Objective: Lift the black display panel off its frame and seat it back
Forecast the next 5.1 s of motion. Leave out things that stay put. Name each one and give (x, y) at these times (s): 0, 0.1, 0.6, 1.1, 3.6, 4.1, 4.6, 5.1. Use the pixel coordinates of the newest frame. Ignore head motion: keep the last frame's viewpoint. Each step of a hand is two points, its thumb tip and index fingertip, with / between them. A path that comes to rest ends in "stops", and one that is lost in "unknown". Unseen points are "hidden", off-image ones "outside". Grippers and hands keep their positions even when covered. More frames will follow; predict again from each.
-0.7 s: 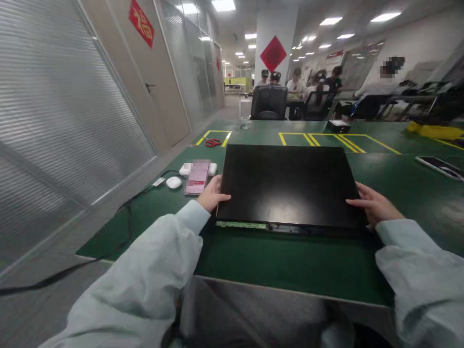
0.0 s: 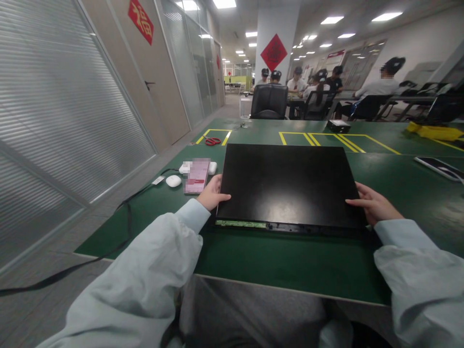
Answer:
black display panel: (289, 181) (289, 180) (288, 180) (287, 179) (285, 190) (284, 190) stops
left hand: (232, 198)/(228, 176) (232, 199)/(229, 176) (233, 199)/(228, 177) (233, 199)/(229, 175) (231, 197)/(228, 190) stops

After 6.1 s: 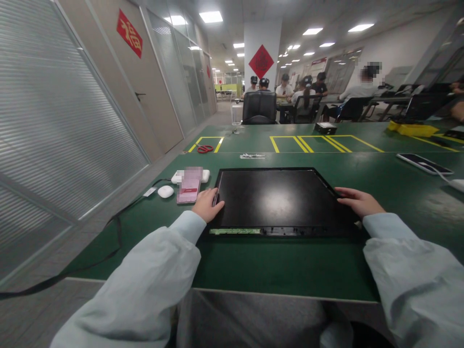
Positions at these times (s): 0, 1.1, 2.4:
left hand: (222, 204)/(219, 193) (216, 189)/(212, 176) (227, 198)/(223, 187)

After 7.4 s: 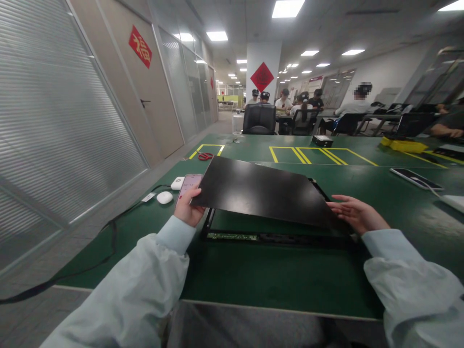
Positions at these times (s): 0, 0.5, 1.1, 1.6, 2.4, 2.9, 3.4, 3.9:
black display panel: (262, 190) (264, 193) (265, 193) (268, 195) (271, 200) (273, 202) stops
left hand: (202, 190)/(205, 178) (207, 194)/(211, 182) (206, 194)/(209, 182) (213, 199)/(214, 188) (219, 205)/(217, 197) (222, 198)/(221, 193) (223, 202)/(219, 194) (223, 209)/(219, 201)
right hand: (338, 204)/(336, 197) (339, 199)/(342, 200) (344, 197)/(342, 201) unknown

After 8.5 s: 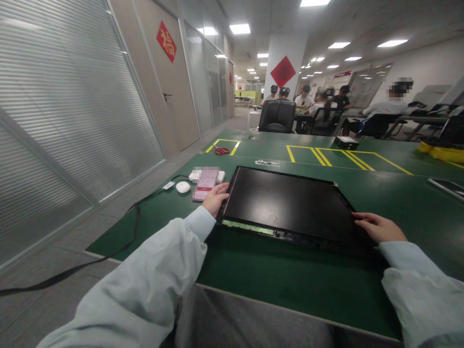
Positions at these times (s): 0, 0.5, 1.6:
left hand: (230, 196)/(229, 185) (235, 193)/(229, 184) (241, 201)/(237, 196)

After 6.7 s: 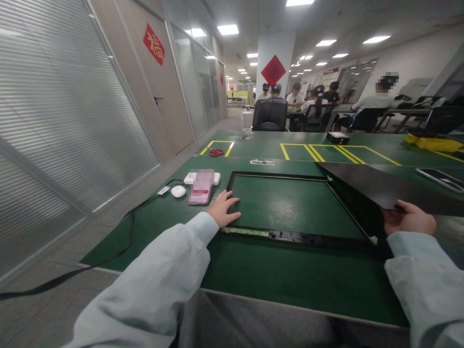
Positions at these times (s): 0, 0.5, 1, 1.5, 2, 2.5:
black display panel: hidden (329, 182) (294, 187) (274, 186) (277, 190) (281, 194)
left hand: (240, 215)/(239, 202) (228, 185)/(225, 178) (221, 187)/(225, 176) (212, 183)/(215, 168) (220, 190)/(222, 175) (224, 195)/(225, 182)

